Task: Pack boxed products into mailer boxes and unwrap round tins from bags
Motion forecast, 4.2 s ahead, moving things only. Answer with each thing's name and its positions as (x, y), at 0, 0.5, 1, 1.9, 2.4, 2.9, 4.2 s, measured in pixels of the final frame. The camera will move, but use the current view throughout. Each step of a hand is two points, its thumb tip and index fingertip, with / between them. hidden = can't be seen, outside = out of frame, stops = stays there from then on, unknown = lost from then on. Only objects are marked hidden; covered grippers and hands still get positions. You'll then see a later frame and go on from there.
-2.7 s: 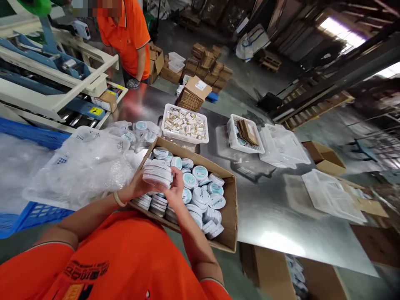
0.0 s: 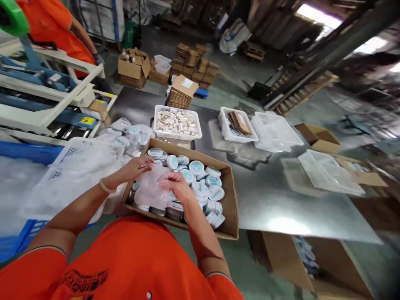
clear bubble bag: (152, 186) (162, 187) (163, 186) (169, 177) (159, 166) (133, 129) hidden
stack of round white tins: hidden hidden (195, 214) (173, 178) (159, 169) (133, 132) hidden
left hand: (152, 168)/(148, 168) (151, 184)/(154, 189) (150, 176)/(154, 183) (159, 181)/(167, 176) (155, 167)/(167, 154) (132, 127)/(138, 127) (118, 160)/(111, 159)
right hand: (158, 180)/(158, 180) (167, 190)/(170, 192) (192, 218)/(192, 208) (168, 187)/(177, 175) (175, 175)/(180, 165) (186, 188)/(190, 183) (145, 185)/(151, 170)

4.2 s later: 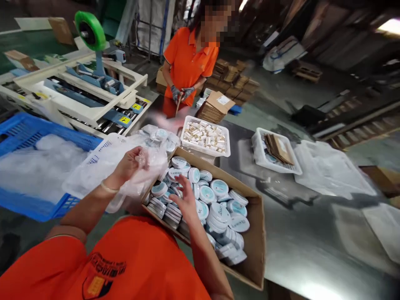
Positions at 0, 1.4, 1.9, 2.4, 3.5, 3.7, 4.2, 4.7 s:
clear bubble bag: (148, 167) (179, 196) (200, 195) (194, 191) (160, 135) stops
stack of round white tins: hidden (212, 214) (206, 198) (195, 193) (161, 134) stops
clear bubble bag: hidden hidden hidden hidden hidden (132, 178) (137, 173) (143, 167)
left hand: (150, 162)/(143, 160) (174, 187)/(178, 192) unknown
right hand: (168, 192)/(175, 178) (216, 213)/(215, 199) (208, 210)/(223, 195) (191, 192)/(187, 183) (201, 202)/(206, 199) (195, 202)/(200, 198) (184, 198)/(185, 193) (164, 194)/(171, 179)

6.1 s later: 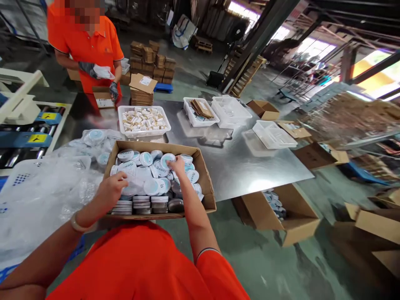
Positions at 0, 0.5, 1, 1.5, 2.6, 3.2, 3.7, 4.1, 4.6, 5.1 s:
clear bubble bag: (134, 181) (135, 181) (137, 177) (132, 178) (144, 178) (111, 139) (99, 140) (93, 140) hidden hidden
stack of round white tins: (168, 162) (167, 165) (165, 169) (163, 174) (146, 180) (114, 144) (101, 142) (93, 140) hidden hidden
clear bubble bag: hidden hidden hidden hidden hidden hidden hidden hidden (79, 178) (139, 172)
left hand: (119, 183)/(128, 186) (118, 184)/(129, 186) (124, 181)/(132, 180) (114, 179)/(123, 179) (132, 187)/(140, 170) (106, 135)/(114, 120) (85, 138)/(89, 140) (67, 149)/(61, 148) (89, 156)/(79, 156) unknown

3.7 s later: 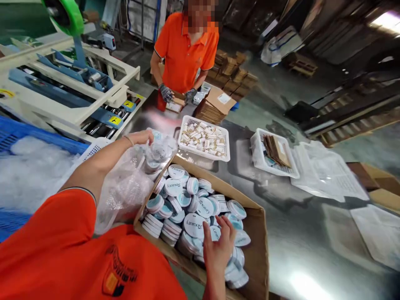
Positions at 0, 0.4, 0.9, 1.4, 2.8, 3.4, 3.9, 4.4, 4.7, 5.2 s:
clear bubble bag: hidden hidden (138, 190) (193, 215) (183, 215) (186, 203) (182, 150) (167, 140) (153, 140) hidden
stack of round white tins: hidden hidden hidden hidden (187, 217) (186, 206) (181, 155) (167, 143) (153, 140) hidden
clear bubble bag: hidden hidden hidden hidden hidden hidden hidden hidden (135, 192) (124, 182)
left hand: (148, 138)/(151, 141) (132, 143)/(128, 139) (154, 172)/(145, 165) unknown
right hand: (205, 221)/(214, 217) (189, 211)/(194, 204) (169, 210)/(172, 205) (199, 228)/(199, 225) (179, 226)/(191, 213) (187, 202)/(185, 195) (219, 204)/(221, 199) (209, 221)/(214, 218) (196, 209)/(199, 204) (177, 206)/(178, 200)

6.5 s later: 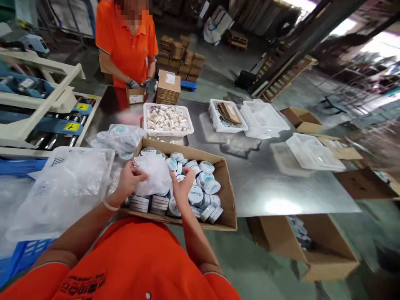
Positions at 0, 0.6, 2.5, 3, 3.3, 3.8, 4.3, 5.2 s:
clear bubble bag: (153, 174) (162, 180) (128, 123) (120, 130) (120, 130) hidden hidden hidden
stack of round white tins: hidden (181, 183) (128, 127) (120, 130) (120, 130) hidden hidden hidden
clear bubble bag: hidden hidden hidden hidden (121, 178) (164, 189) (172, 180) (167, 185)
left hand: (150, 176)/(139, 167) (149, 182)/(155, 185) (131, 111)/(137, 108) unknown
right hand: (167, 171)/(173, 171) (180, 183)/(188, 178) (176, 178)/(180, 173) (174, 180)/(178, 177) (167, 181)/(167, 177) (167, 177)/(168, 179) (168, 183)/(170, 189) (185, 194)/(191, 188)

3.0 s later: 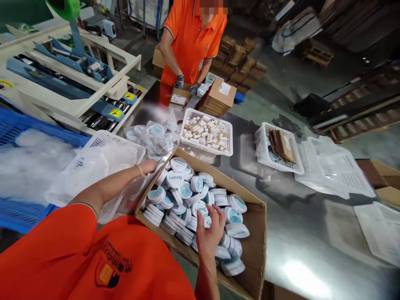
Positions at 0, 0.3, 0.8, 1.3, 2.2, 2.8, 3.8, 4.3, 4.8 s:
clear bubble bag: hidden (145, 184) (190, 223) (199, 212) (189, 211) (205, 208) (174, 147) (159, 134) (154, 146)
stack of round white tins: hidden hidden hidden hidden (200, 216) (202, 200) (175, 152) (161, 141) (158, 149)
right hand: (199, 210)/(204, 206) (192, 210)/(192, 204) (195, 207)/(194, 207) (192, 211)/(190, 216) (201, 223)/(210, 219) (203, 224)/(221, 213) (214, 188)/(216, 182) (205, 204)/(211, 199) (193, 202)/(197, 195)

